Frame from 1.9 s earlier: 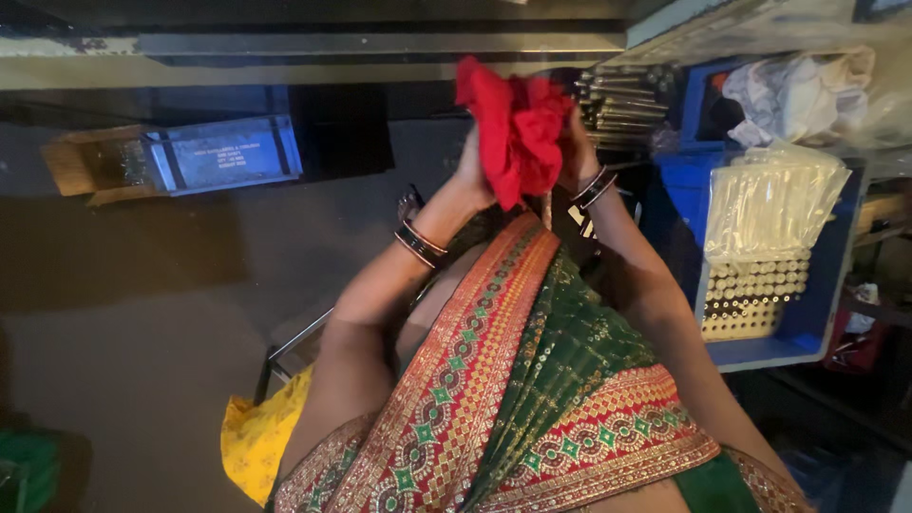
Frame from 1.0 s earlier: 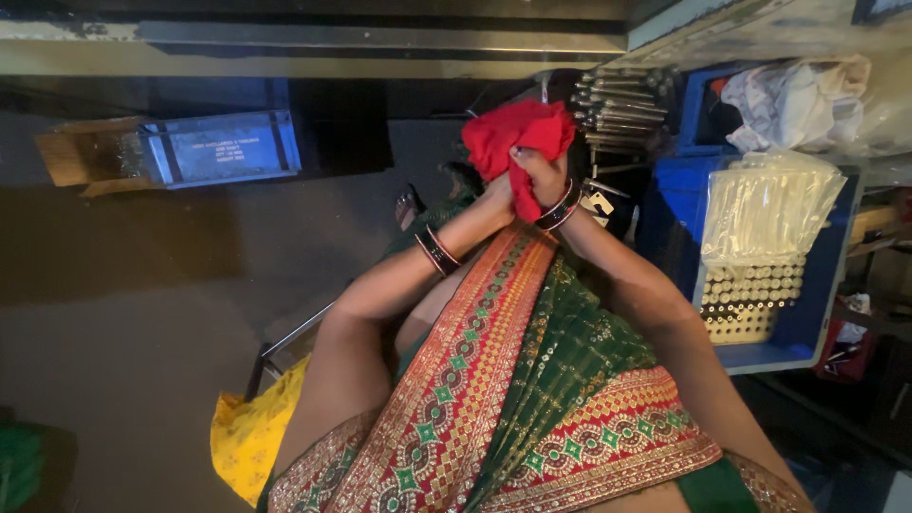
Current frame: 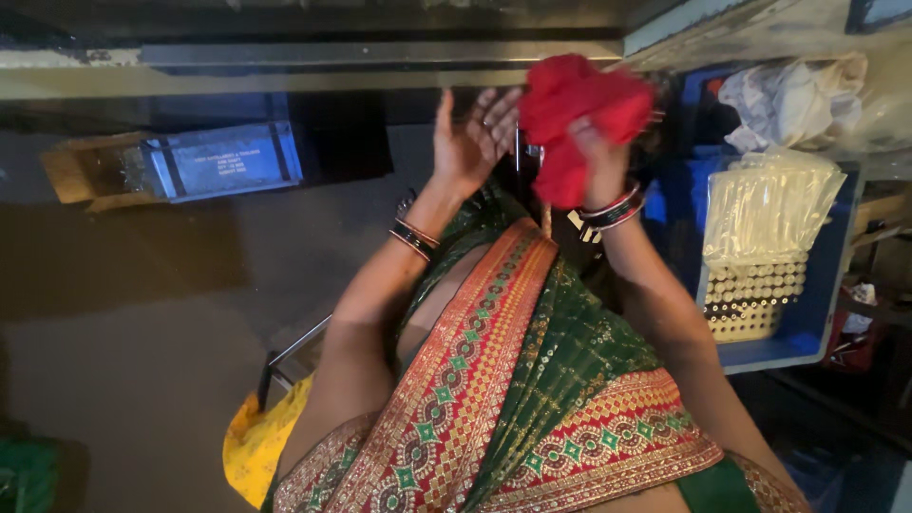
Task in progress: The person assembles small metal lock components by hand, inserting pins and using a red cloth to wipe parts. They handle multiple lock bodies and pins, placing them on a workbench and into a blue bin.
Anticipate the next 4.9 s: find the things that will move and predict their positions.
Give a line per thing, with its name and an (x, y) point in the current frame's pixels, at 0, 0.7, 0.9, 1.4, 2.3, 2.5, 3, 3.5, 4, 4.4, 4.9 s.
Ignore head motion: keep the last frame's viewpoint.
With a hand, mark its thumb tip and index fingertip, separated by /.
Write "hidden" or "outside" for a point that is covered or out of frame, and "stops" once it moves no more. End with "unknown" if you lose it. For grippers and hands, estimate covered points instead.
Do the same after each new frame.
red cloth: (581, 117) (498, 102) (535, 110) (565, 125) (533, 117) (526, 124) (528, 124) (635, 94) (819, 76) (774, 18) (774, 18)
sliding machine door with blue window: (356, 20) (356, 20) (356, 20) (356, 20) (356, 20) (356, 20) (356, 20) (356, 20) (356, 20) (356, 20) outside
left hand: (444, 90)/(493, 93) (456, 99)/(516, 100) (468, 96)/(543, 113) (486, 107)/(540, 120) (506, 120)/(519, 105) (512, 129)/(517, 114) (517, 125)/(543, 120) (606, 122)/(630, 119) outside outside outside
right hand: (570, 125)/(573, 98) (492, 115)/(507, 75) (526, 102)/(529, 83) (586, 98)/(529, 113) (511, 127)/(522, 108) (518, 130)/(538, 114) (523, 176)/(538, 126) (649, 107)/(671, 84) (861, 61)/(902, 44) outside outside

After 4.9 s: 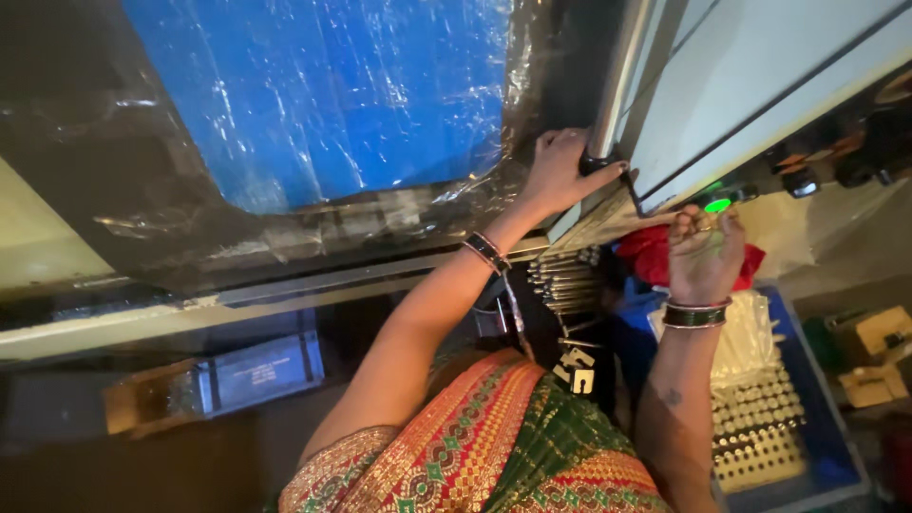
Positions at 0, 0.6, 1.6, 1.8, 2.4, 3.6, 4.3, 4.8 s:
sliding machine door with blue window: (335, 107) (281, 111) (3, 173) outside outside stops
steel pin: hidden hidden (279, 64) (279, 64) (279, 64) (287, 106) (556, 334) (551, 349)
left hand: (618, 172)/(598, 143) (581, 195)/(563, 162) (77, 96)/outside (71, 94)/outside (281, 115)/(273, 109) (273, 93)/(265, 82) (542, 325)/(554, 323) (540, 336)/(539, 339)
right hand: (731, 215)/(721, 209) (751, 220)/(733, 224) (737, 215)/(724, 214) (737, 217)/(723, 218) (728, 242)/(711, 237) (658, 266)/(654, 259) (579, 360)/(573, 351) (581, 338)/(578, 344)

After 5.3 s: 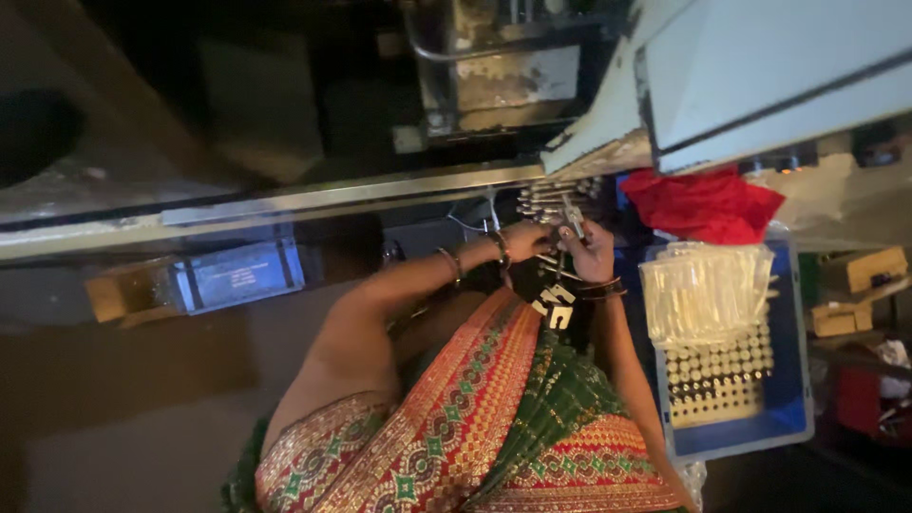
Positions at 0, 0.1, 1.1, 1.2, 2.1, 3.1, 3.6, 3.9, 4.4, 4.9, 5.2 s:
sliding machine door with blue window: (50, 128) (50, 128) (50, 128) (50, 128) (50, 128) (50, 128) (50, 128) (75, 100) (112, 59) (186, 60) (247, 104)
steel pin: (573, 218) (559, 217) outside outside outside outside outside hidden hidden hidden hidden
left hand: (552, 248)/(555, 237) (542, 243)/(551, 229) outside outside outside outside (156, 75)/(93, 34) unknown
right hand: (562, 230)/(560, 221) (553, 228)/(551, 213) (786, 207)/(753, 215) (784, 206)/(753, 219) (778, 182)/(761, 182) (805, 205)/(783, 187) (784, 192)/(797, 187) (752, 204)/(754, 200) (554, 249)/(554, 236) (536, 257)/(535, 251) (533, 264)/(531, 255)

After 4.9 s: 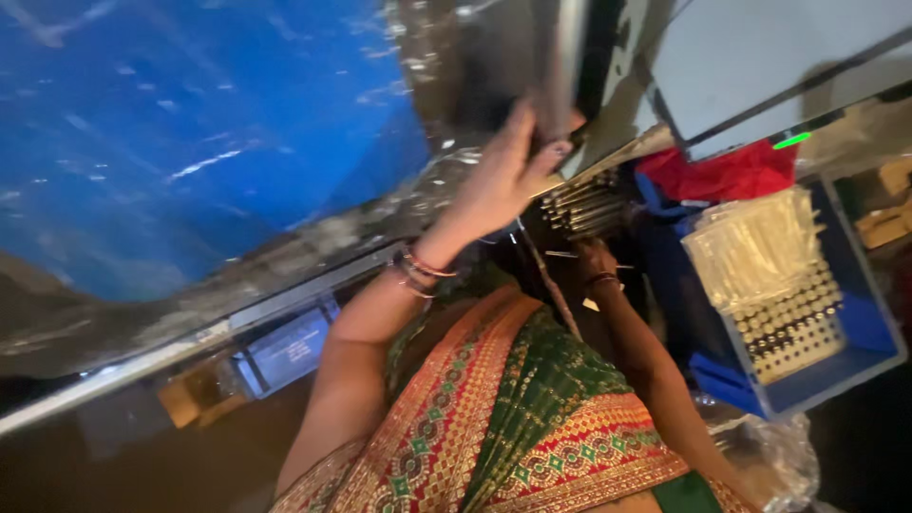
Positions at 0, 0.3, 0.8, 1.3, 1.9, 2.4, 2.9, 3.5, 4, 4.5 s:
sliding machine door with blue window: (214, 143) (282, 167) stops
steel pin: (564, 255) (561, 230) (584, 245) (523, 262) (517, 277) (532, 287) (593, 300) (572, 299) (554, 306) (542, 309)
steel pin: (605, 254) (605, 254) (605, 254) (572, 264) (535, 276) (546, 283) (601, 301) hidden hidden hidden
slotted metal gauge plate: (585, 288) (585, 288) (585, 288) (585, 288) (585, 288) (585, 288) (585, 288) (585, 288) (574, 298) (564, 307)
left hand: (564, 145)/(559, 98) (539, 191)/(545, 152) (566, 255)/(568, 238) (532, 271)/(534, 277) (527, 270)/(536, 279) (537, 283)/(542, 291) (532, 279)/(539, 284) stops
right hand: (577, 242)/(574, 236) (576, 249)/(571, 241) (576, 243)/(577, 235) (562, 270)/(560, 264) (544, 266)/(544, 256) (551, 264)/(535, 270) (591, 295)/(596, 300) (563, 301)/(574, 291) (558, 309)/(566, 289) (554, 317)/(552, 303)

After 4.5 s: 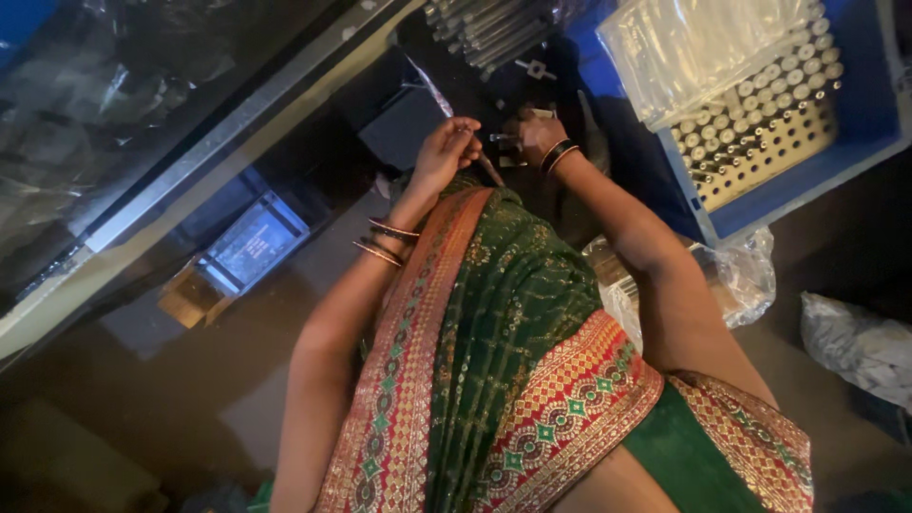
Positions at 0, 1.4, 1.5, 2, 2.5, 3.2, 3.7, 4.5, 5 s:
steel pin: (504, 138) (485, 96) (479, 107) (449, 148) (540, 102) (493, 62) (457, 98) (539, 70) (557, 106)
slotted metal gauge plate: (512, 157) (479, 134) (479, 136) (444, 143) (427, 140) (452, 111) (436, 121) (420, 148) (442, 153)
left hand: (467, 132)/(475, 129) (467, 119)/(480, 135) (466, 119)/(480, 137) (424, 109)/(427, 136) (415, 105)/(424, 117) (452, 105)/(463, 112) (438, 104)/(452, 106) (418, 87)/(435, 116) (448, 94)/(445, 128)
right hand: (516, 149)/(511, 133) (469, 151)/(486, 83) (465, 152)/(480, 91) (443, 160)/(433, 143) (541, 111)/(546, 104) (479, 93)/(484, 87) (480, 104)/(466, 86) (524, 105)/(552, 97) (555, 135)/(570, 121)

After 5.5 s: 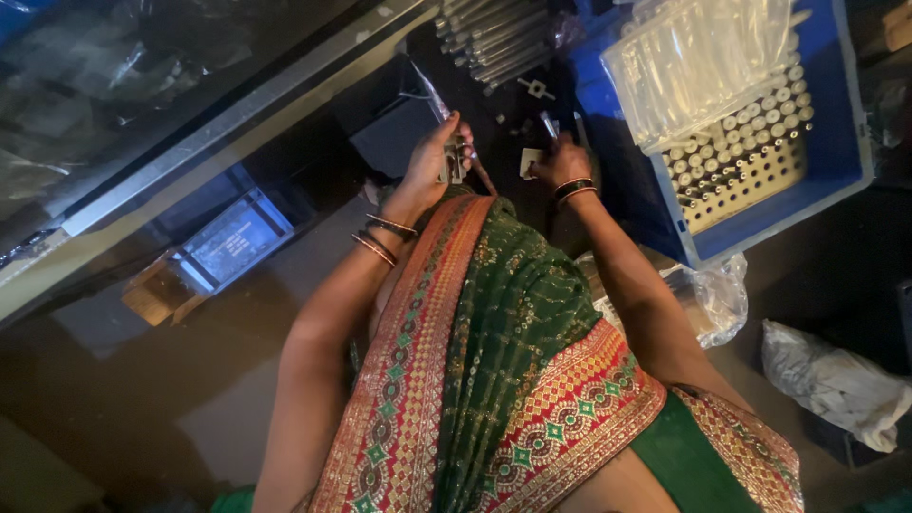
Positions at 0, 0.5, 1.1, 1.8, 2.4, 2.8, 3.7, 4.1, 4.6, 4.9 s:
steel pin: (550, 128) (552, 117) (496, 72) (500, 93) (492, 107) (509, 121) (476, 131) (486, 133) (543, 116) (538, 132)
slotted metal gauge plate: hidden hidden (473, 123) (487, 113) (491, 124) (460, 127) (464, 133) (477, 134) (450, 142) (454, 156)
left hand: (454, 115)/(464, 134) (464, 125)/(475, 130) (468, 131)/(472, 139) (469, 120)/(493, 133) (468, 116)/(485, 129) (447, 107)/(462, 129) (452, 110)/(471, 135) (469, 112)/(472, 136) (436, 108)/(443, 128) (449, 106)/(449, 137)
right hand: (535, 169)/(558, 148) (542, 146)/(556, 131) (509, 96)/(501, 72) (470, 148)/(493, 95) (470, 144)/(487, 120) (488, 132)/(507, 134) (489, 132)/(486, 144) (494, 133)/(499, 147) (538, 141)/(548, 127) (537, 163)/(549, 146)

